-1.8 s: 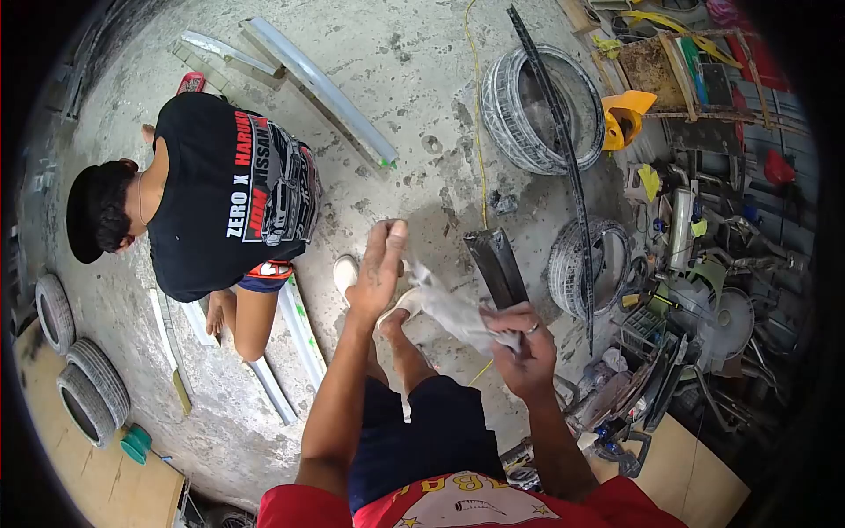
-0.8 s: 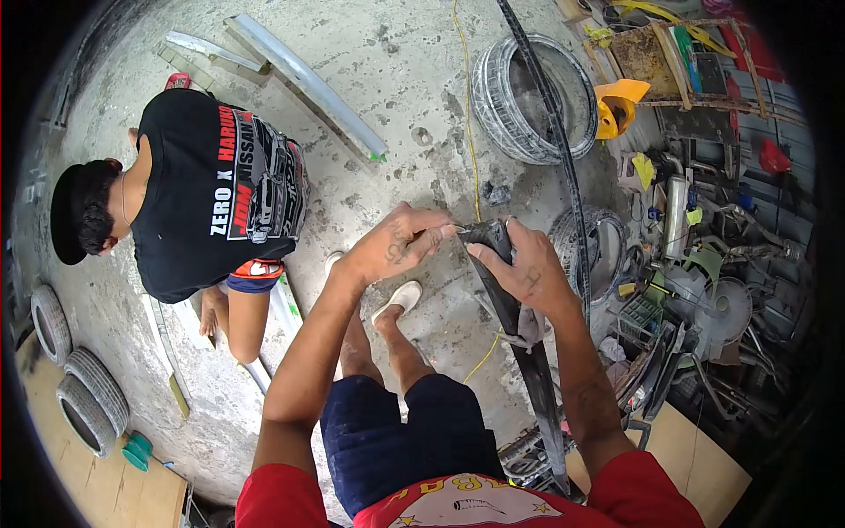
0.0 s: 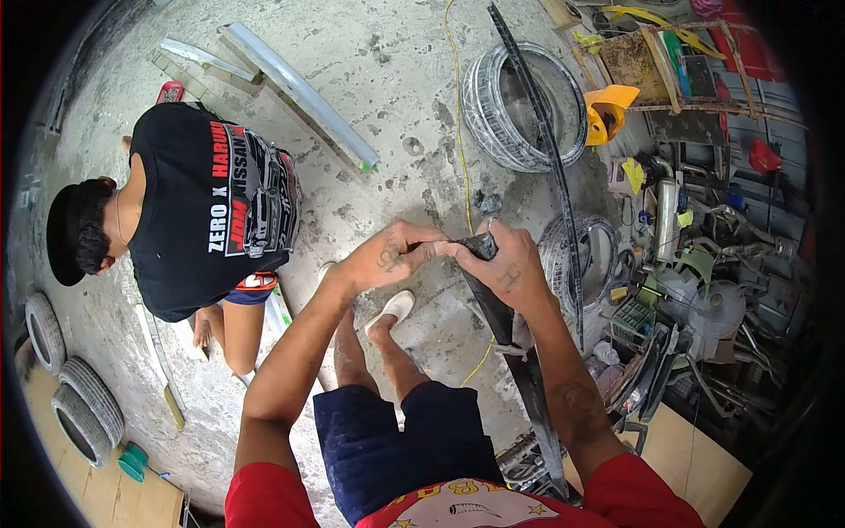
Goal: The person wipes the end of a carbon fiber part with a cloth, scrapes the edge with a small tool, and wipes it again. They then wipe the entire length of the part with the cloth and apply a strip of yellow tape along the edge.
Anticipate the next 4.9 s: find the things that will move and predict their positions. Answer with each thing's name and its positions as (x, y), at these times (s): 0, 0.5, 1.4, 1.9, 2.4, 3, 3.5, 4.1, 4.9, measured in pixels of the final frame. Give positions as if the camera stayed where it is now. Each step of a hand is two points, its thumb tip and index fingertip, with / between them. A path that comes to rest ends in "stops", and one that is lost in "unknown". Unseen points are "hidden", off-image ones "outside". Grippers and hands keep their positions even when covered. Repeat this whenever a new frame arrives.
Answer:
long black carbon fiber part: (519, 359) (518, 362) (518, 366) (518, 375) (518, 379) (518, 379) (518, 378) (519, 379) (525, 378)
small metal scraper blade: (449, 244) (448, 243) (450, 247) (437, 251) (449, 264) (448, 263) (450, 263) (453, 265) (448, 257)
left hand: (439, 251)/(442, 257) (438, 244)/(445, 251) (439, 254)/(445, 246) (429, 256)/(439, 251) (435, 271)/(439, 265) (433, 273)/(436, 282) (439, 267)/(442, 266) (445, 271)/(443, 280) (440, 266)/(435, 279)
right hand: (453, 253)/(481, 245) (454, 262)/(476, 242) (456, 259)/(482, 246) (456, 271)/(480, 252) (457, 282)/(479, 257) (456, 273)/(480, 259) (458, 274)/(481, 258) (462, 274)/(482, 262) (463, 283)/(481, 262)

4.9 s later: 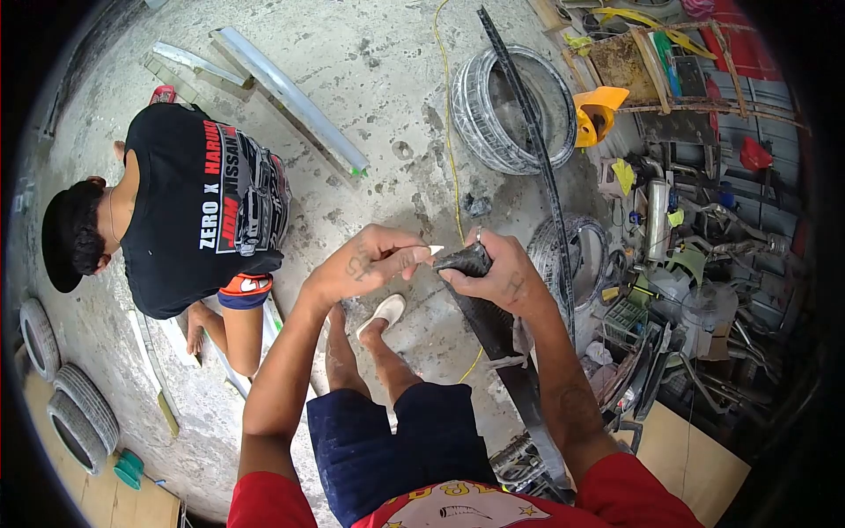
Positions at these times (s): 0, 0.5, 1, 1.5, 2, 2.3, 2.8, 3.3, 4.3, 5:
long black carbon fiber part: (515, 370) (513, 371) (514, 372) (510, 373) (512, 372) (513, 367) (510, 363) (510, 359) (514, 337) (515, 339)
small metal scraper blade: (434, 249) (438, 257) (436, 261) (429, 261) (428, 263) (432, 256) (432, 255) (434, 247) (436, 230) (436, 233)
left hand: (427, 258)/(422, 271) (422, 265)/(424, 259) (427, 263)/(427, 260) (413, 269)/(419, 262) (416, 265)/(421, 263) (422, 261)/(430, 260) (426, 256)/(433, 262) (420, 253)/(426, 258) (425, 231)/(427, 235) (428, 237)/(425, 258)
right hand: (450, 276)/(467, 255) (443, 278)/(467, 253) (441, 280)/(463, 255) (440, 279)/(462, 252) (438, 273)/(460, 252) (439, 266)/(466, 247) (439, 264)/(468, 250) (436, 260)/(463, 241) (444, 240)/(462, 220) (444, 243)/(462, 224)

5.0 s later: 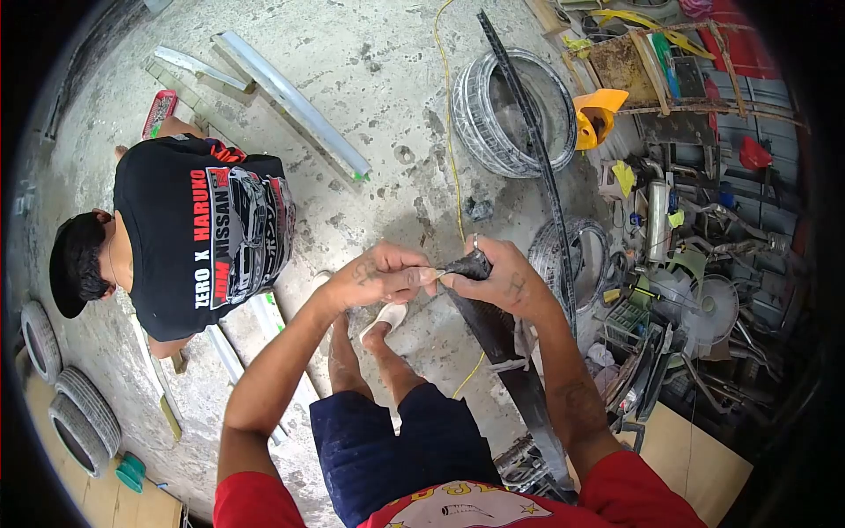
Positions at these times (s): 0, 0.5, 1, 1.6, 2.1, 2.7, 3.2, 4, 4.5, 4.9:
long black carbon fiber part: (515, 375) (523, 408) (514, 397) (509, 391) (517, 406) (532, 385) (507, 355) (499, 362) (498, 370) (488, 378)
light gray cloth: (523, 343) (515, 335) (489, 290) (468, 289) (476, 307) (403, 302) (424, 259) (429, 276) (425, 280) (414, 284)
left hand: (432, 278)/(429, 297) (525, 381)/(502, 360) (503, 351)/(488, 356) (421, 341)/(415, 313) (467, 369)/(473, 347) (405, 304)/(405, 286) (424, 260)/(426, 250) (418, 277)/(419, 268) (413, 286)/(415, 277) (395, 288)/(398, 279)
right hand: (448, 282)/(465, 259) (449, 294)/(473, 270) (452, 273)/(466, 263) (491, 324)/(494, 310) (487, 354)/(492, 330) (493, 347)/(498, 309) (451, 273)/(469, 255) (447, 285)/(463, 267) (447, 291)/(460, 275) (436, 295)/(451, 277)

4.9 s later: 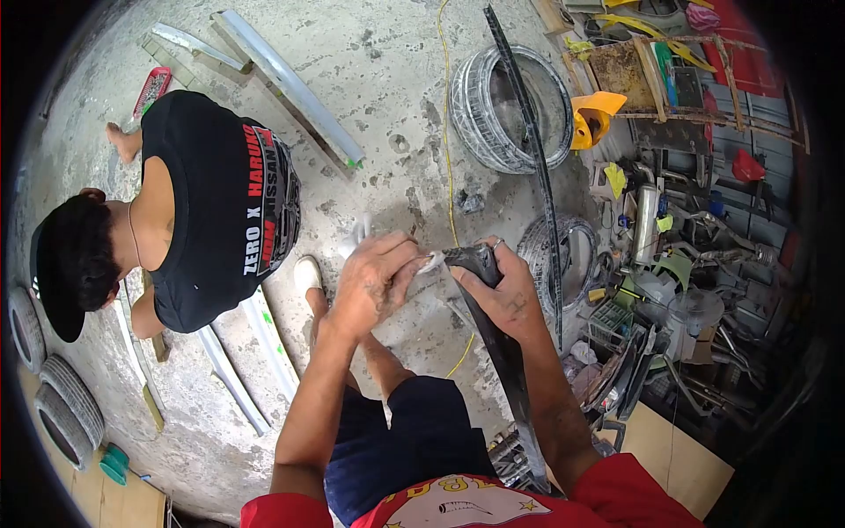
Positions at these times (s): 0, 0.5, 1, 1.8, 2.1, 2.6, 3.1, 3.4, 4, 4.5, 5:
long black carbon fiber part: (506, 356) (503, 357) (510, 355) (503, 355) (494, 356) (462, 273) (498, 350) (500, 348) (503, 333) stops
light gray cloth: (425, 265) (422, 268) (428, 272) (406, 267) (457, 335) (483, 338) (492, 316) stops
small metal scraper blade: hidden hidden hidden hidden hidden hidden (433, 242) (440, 245) (449, 238) (448, 236) (453, 241)
left hand: (416, 264)/(419, 255) (415, 261)/(417, 253) (426, 260)/(428, 251) (395, 259)/(399, 251) (439, 319)/(439, 306) (471, 326)/(472, 314) (421, 247)/(429, 240) (426, 249)/(437, 240) (425, 244)/(446, 238) (432, 237)/(443, 237) (435, 246)/(448, 243)
right hand: (457, 273)/(469, 256) (454, 273)/(467, 255) (461, 274)/(474, 256) (455, 277)/(466, 255) (455, 276)/(467, 242) (495, 317)/(491, 303) (475, 273)/(497, 239) (460, 267)/(471, 245) (465, 259)/(474, 243) (455, 249)/(481, 245) (457, 255)/(479, 246)

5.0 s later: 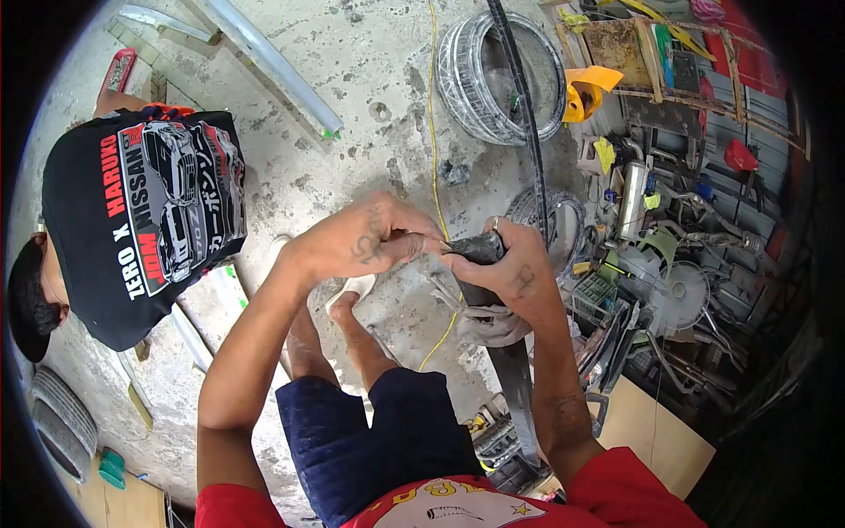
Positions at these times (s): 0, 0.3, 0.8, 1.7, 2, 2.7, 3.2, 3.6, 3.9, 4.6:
long black carbon fiber part: (510, 359) (509, 359) (508, 353) (506, 356) (506, 358) (509, 361) (508, 364) (508, 358) (517, 366) (548, 389)
left hand: (422, 251)/(438, 246) (417, 252)/(436, 249) (424, 254)/(434, 257) (415, 258)/(432, 248) (421, 259)/(435, 257) (431, 265)/(440, 260) (436, 263)/(436, 262) (420, 251)/(428, 248) (435, 270)/(426, 266) (502, 316)/(488, 314)
right hand: (449, 262)/(476, 247) (452, 266)/(477, 248) (449, 260)/(474, 245) (448, 263)/(474, 249) (447, 267)/(471, 251) (454, 271)/(478, 255) (452, 273)/(475, 253) (458, 268)/(480, 251) (481, 267)/(496, 245) (535, 311)/(535, 274)

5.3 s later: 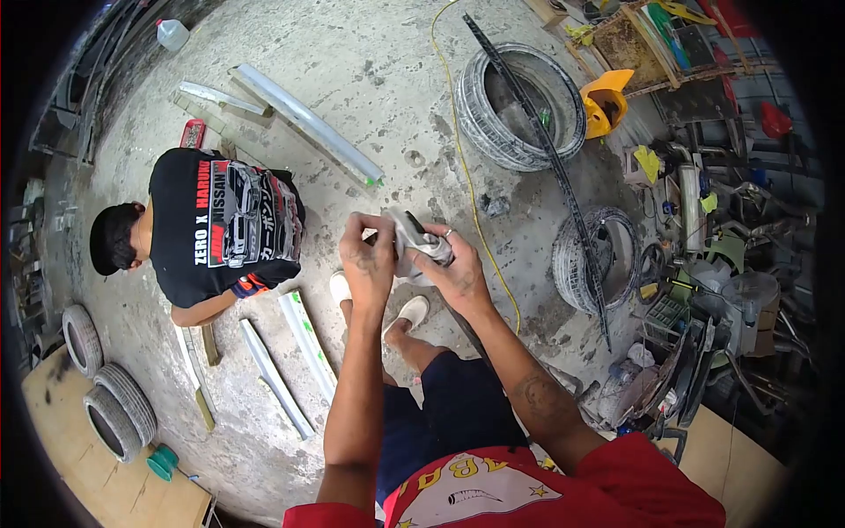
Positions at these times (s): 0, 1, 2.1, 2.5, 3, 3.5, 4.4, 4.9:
long black carbon fiber part: (465, 323) (513, 359) (476, 309) (466, 287) (467, 284) (468, 285) (469, 290) (467, 307)
light gray cloth: (416, 247) (381, 329) (498, 284) (490, 282) (490, 280) (489, 276) (488, 279) (487, 296)
small metal scraper blade: hidden hidden (451, 273) (450, 262) (451, 259) (451, 256) (450, 260) (442, 283)
left hand: (387, 220)/(381, 229) (375, 330)/(381, 336) (448, 280)/(450, 286) (447, 269)/(450, 272) (447, 268)/(447, 270) (446, 260)/(445, 262) (447, 270)/(447, 272) (433, 292)/(431, 283)
right hand: (411, 256)/(423, 230) (498, 284)/(503, 255) (460, 271)/(460, 251) (462, 258)/(459, 238) (462, 256)/(460, 236) (463, 253)/(459, 234) (459, 254)/(461, 237) (459, 271)/(459, 256)

